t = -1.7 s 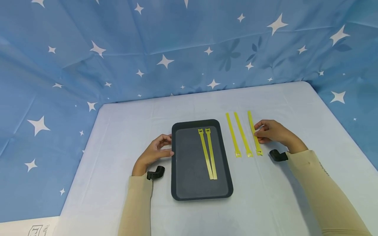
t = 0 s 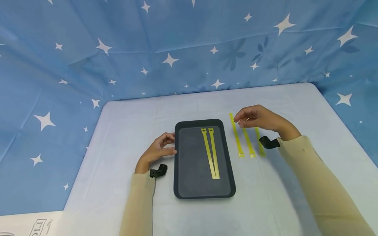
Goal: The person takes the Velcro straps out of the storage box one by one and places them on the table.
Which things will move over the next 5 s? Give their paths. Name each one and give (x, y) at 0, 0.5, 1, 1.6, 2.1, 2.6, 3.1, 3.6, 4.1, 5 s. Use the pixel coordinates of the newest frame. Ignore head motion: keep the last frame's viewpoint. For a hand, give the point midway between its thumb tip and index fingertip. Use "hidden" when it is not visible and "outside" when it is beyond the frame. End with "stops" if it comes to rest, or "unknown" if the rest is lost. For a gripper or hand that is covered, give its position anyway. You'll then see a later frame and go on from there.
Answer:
yellow Velcro strap: (209, 153) (209, 153) (209, 153) (209, 153) (209, 154) (209, 155) (205, 154) (194, 140) (204, 123) (224, 115)
right hand: (241, 124) (227, 127) (217, 132) (210, 139) (209, 141) (207, 141) (208, 141) (204, 136) (210, 128) (229, 124)

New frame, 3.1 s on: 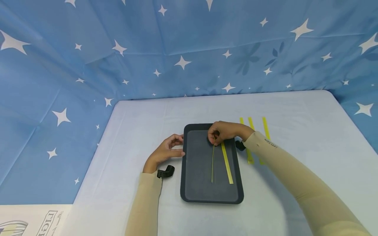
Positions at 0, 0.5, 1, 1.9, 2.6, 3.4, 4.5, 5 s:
yellow Velcro strap: (213, 158) (203, 144) (213, 126) (235, 120) (258, 120) (277, 125) (280, 138) (280, 141)
right hand: (216, 145) (212, 139) (219, 132) (239, 129) (259, 126) (279, 129) (282, 141) (284, 140)

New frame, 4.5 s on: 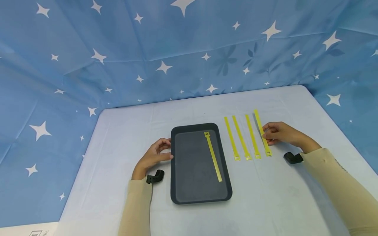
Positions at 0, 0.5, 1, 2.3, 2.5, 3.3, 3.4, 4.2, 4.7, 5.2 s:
right hand: (265, 135) (266, 134) (266, 125) (243, 123) (240, 123) (230, 127) (229, 128) (218, 135) (212, 143) (213, 150)

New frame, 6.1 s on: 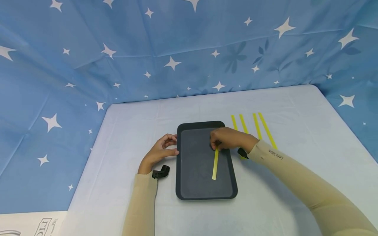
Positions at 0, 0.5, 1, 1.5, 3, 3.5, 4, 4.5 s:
yellow Velcro strap: (216, 156) (208, 143) (212, 131) (224, 126) (269, 119) (278, 121) (281, 127) (279, 133)
right hand: (220, 151) (211, 145) (215, 137) (227, 126) (273, 117) (282, 119) (283, 124) (282, 130)

